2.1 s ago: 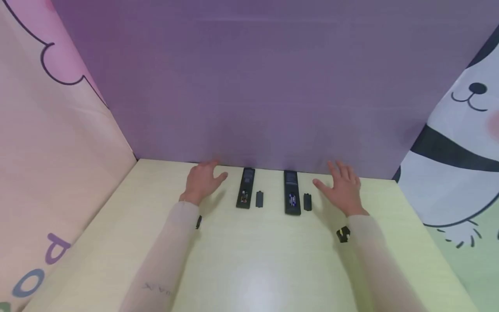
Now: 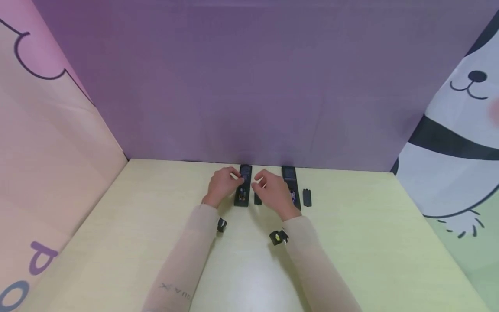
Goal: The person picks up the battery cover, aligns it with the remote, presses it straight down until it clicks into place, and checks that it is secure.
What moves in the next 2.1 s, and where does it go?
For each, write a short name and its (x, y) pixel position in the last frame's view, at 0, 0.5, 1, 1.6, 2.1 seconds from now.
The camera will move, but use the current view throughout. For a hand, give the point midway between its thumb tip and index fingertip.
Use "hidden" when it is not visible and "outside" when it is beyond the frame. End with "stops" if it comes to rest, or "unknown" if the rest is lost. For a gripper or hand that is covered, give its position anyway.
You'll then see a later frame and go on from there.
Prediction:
right hand: (254, 181) (256, 188) (259, 189) stops

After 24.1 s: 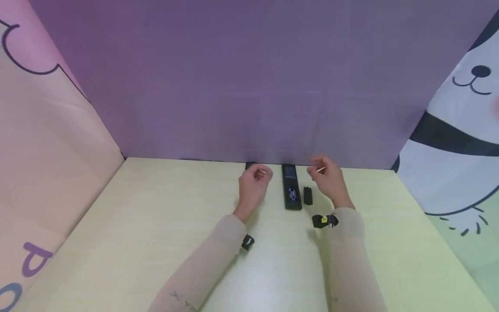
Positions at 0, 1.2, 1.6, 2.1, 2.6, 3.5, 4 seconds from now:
left hand: (271, 172) (285, 190) (284, 186) (286, 187) (290, 184) stops
right hand: (310, 164) (309, 190) stops

